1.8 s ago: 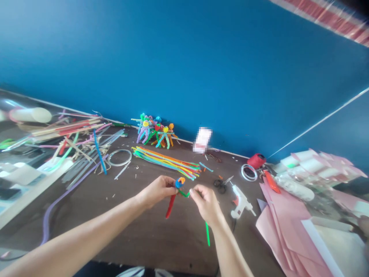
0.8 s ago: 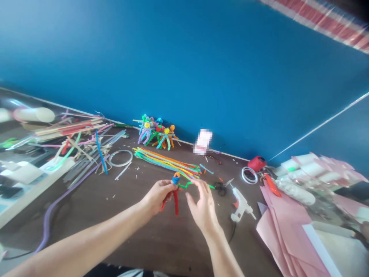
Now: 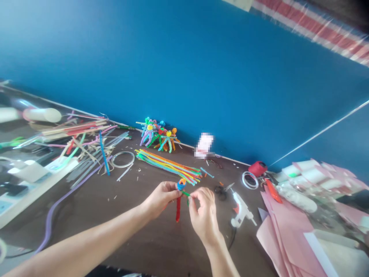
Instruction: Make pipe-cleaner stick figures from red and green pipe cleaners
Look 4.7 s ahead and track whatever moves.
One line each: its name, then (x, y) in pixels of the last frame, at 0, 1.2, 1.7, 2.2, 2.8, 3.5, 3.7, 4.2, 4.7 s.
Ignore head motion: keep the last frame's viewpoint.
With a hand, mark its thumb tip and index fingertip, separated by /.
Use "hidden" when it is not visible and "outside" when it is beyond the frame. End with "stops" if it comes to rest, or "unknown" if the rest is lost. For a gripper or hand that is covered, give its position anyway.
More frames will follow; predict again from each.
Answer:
red pipe-cleaner figure with blue and orange head: (179, 195) (180, 196) (180, 196) (180, 195) (181, 196) (181, 195) (181, 195) (180, 198) (173, 188)
green pipe cleaner: (191, 196) (198, 201) (197, 202) (197, 202) (200, 203) (215, 207) (215, 209) (204, 196) (194, 185)
left hand: (185, 192)/(183, 195) (183, 192)/(182, 194) (182, 192)/(179, 197) (180, 193)/(179, 199) (181, 192)/(179, 198) (183, 189)/(181, 193) (182, 190)/(179, 194) (182, 192)/(179, 196) (173, 184)/(172, 187)
right hand: (194, 197)/(190, 200) (188, 194)/(185, 196) (187, 193)/(185, 198) (187, 193)/(185, 199) (186, 194)/(184, 199) (188, 192)/(184, 192) (187, 193)/(184, 194) (185, 195)/(183, 197) (189, 198)/(186, 197)

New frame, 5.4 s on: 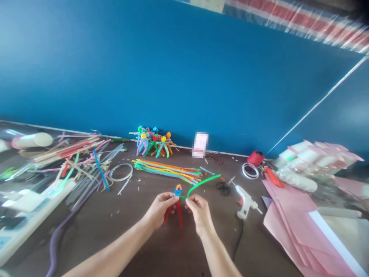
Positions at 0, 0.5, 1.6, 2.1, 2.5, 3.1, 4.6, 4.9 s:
red pipe-cleaner figure with blue and orange head: (178, 201) (177, 200) (177, 201) (175, 206) (173, 206) (173, 202) (163, 192) (165, 192)
green pipe cleaner: (201, 183) (199, 182) (203, 186) (202, 189) (204, 187) (214, 220) (197, 210) (196, 211)
black-handled scissors: (225, 185) (225, 185) (225, 185) (225, 185) (225, 185) (225, 185) (220, 185) (214, 186)
left hand: (179, 197)/(177, 200) (180, 197)/(178, 201) (180, 198)/(178, 200) (180, 201)/(180, 202) (181, 199)/(178, 200) (182, 198)/(181, 200) (170, 185)/(168, 187) (173, 187)/(172, 189)
right hand: (187, 198)/(187, 205) (194, 198)/(190, 200) (191, 202)/(186, 197) (189, 201)/(182, 202) (189, 202)/(184, 198) (188, 201)/(185, 204) (222, 194)/(225, 196) (221, 195)/(220, 194)

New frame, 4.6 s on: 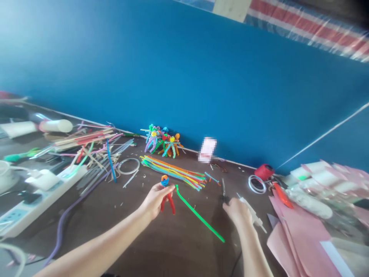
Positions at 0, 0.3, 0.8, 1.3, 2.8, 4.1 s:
red pipe-cleaner figure with blue and orange head: (167, 192) (169, 193) (167, 190) (172, 194) (179, 200) (182, 199)
green pipe cleaner: (199, 216) (198, 217) (200, 224) (188, 235) (192, 240) (198, 241)
black-handled scissors: (224, 195) (218, 194) (208, 214) (202, 219) stops
left hand: (175, 186)/(173, 188) (178, 189)/(176, 190) (173, 186)/(172, 186) (179, 191)/(179, 193) (185, 199)/(188, 201) (189, 198)/(191, 202)
right hand: (225, 204)/(228, 207) (224, 205)/(223, 204) (211, 222)/(209, 226) (208, 230)/(206, 231) (206, 230)/(203, 231) (204, 225)/(201, 225)

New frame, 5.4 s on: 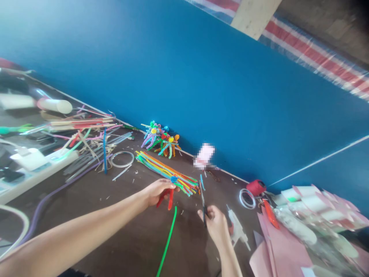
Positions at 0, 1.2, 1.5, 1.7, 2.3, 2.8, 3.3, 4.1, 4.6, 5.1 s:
red pipe-cleaner figure with blue and orange head: (171, 189) (172, 199) (171, 201) (171, 201) (171, 205) (170, 201) (171, 202) (172, 202) (173, 204) (171, 199)
left hand: (176, 186)/(173, 188) (182, 198)/(176, 203) (181, 201)/(177, 203) (180, 203)/(174, 206) (180, 208)/(176, 211) (179, 201)/(176, 204) (179, 203)/(175, 206) (181, 202)/(178, 206) (181, 204)/(177, 208) (180, 203)/(179, 202)
right hand: (199, 210)/(205, 215) (185, 205)/(181, 203) (184, 207)/(180, 209) (182, 208)/(181, 210) (181, 209)/(185, 216) (180, 205)/(181, 212) (181, 206)/(181, 211) (182, 204)/(181, 207) (184, 204)/(186, 208) (183, 204)/(183, 203)

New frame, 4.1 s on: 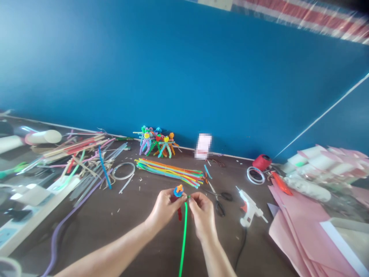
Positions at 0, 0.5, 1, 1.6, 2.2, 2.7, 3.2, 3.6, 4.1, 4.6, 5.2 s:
red pipe-cleaner figure with blue and orange head: (179, 199) (180, 200) (178, 196) (181, 202) (186, 192) (178, 197) (169, 193) (169, 194) (173, 201) (173, 202) (174, 204)
green pipe cleaner: (184, 240) (184, 240) (184, 240) (184, 240) (184, 240) (184, 240) (182, 246) (187, 198) (212, 220) (213, 214) (196, 210)
left hand: (187, 196)/(185, 200) (187, 198)/(185, 203) (186, 197)/(186, 197) (181, 196)/(181, 200) (163, 182)/(179, 187) (179, 199)/(184, 190) (171, 193)/(171, 192) (172, 197)/(171, 194) (176, 204)/(178, 199) (177, 205)/(177, 203) (177, 208)/(175, 204)
right hand: (189, 198)/(189, 201) (190, 198)/(193, 201) (190, 198)/(190, 197) (189, 199)/(191, 204) (189, 198)/(191, 201) (176, 202)/(177, 206) (188, 209)/(191, 207) (191, 200)/(188, 201) (183, 201)/(180, 203) (182, 204)/(178, 207) (185, 205)/(181, 206)

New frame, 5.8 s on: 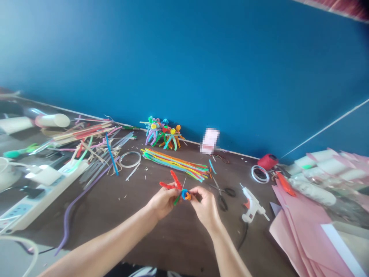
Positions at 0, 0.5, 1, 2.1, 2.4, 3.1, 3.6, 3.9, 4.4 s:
red pipe-cleaner figure with blue and orange head: (179, 190) (179, 188) (182, 186) (184, 186) (185, 187) (188, 202) (184, 197) (182, 192) (183, 186)
green pipe cleaner: (194, 197) hidden hidden (197, 241) (220, 214) (193, 200) (190, 197) (189, 191) (189, 184)
left hand: (182, 192)/(179, 190) (182, 189)/(179, 188) (186, 187)/(184, 185) (186, 189)/(185, 185) (184, 191)/(186, 188) (187, 206)/(189, 203) (186, 202)/(185, 196) (184, 197)/(182, 191) (185, 190)/(184, 182)

